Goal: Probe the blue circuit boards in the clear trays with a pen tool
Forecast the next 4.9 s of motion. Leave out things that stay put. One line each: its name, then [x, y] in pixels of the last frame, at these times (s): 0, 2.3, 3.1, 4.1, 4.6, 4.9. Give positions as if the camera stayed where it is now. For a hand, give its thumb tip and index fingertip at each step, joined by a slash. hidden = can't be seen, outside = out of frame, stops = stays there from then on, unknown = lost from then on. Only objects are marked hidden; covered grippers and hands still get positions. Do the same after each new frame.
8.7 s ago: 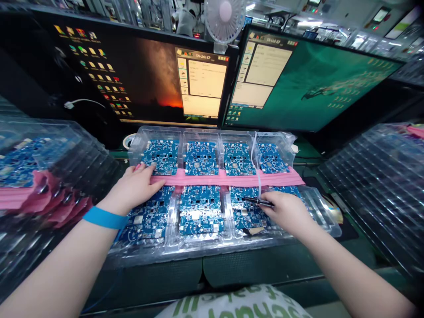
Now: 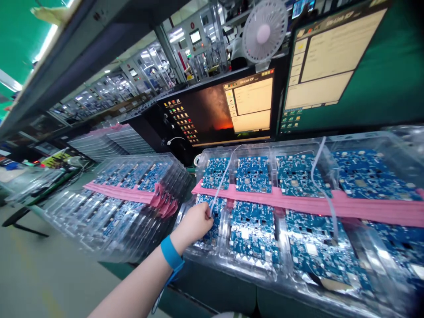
black pen tool: hidden [285, 300] [382, 311] outside [293, 260] [269, 240]
white ribbon cable: [315, 181] [315, 181] [315, 181] [315, 181] [315, 181] [310, 174]
left hand: [209, 220]/[207, 219] [294, 309]/[270, 291] [275, 298]/[277, 294] outside/[290, 297] [259, 266]/[265, 261] [267, 244]/[270, 240]

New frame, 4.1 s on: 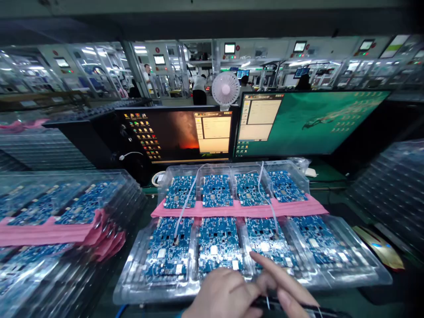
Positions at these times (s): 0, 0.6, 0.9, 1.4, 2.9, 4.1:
black pen tool: [291, 307] [258, 259] [241, 246] [261, 252] [235, 201] [230, 201]
white ribbon cable: [262, 193] [262, 193] [260, 189] [261, 190] [249, 162] [242, 166]
left hand: [264, 315]/[259, 296] [235, 274]/[240, 266] [240, 250]/[241, 246] [256, 254]/[257, 258] [238, 202]/[235, 202] [235, 201]/[234, 202]
right hand: [278, 288]/[256, 259] [282, 261]/[276, 236] [280, 237]/[281, 241] [281, 235]/[281, 241] [259, 185]/[262, 190] unknown

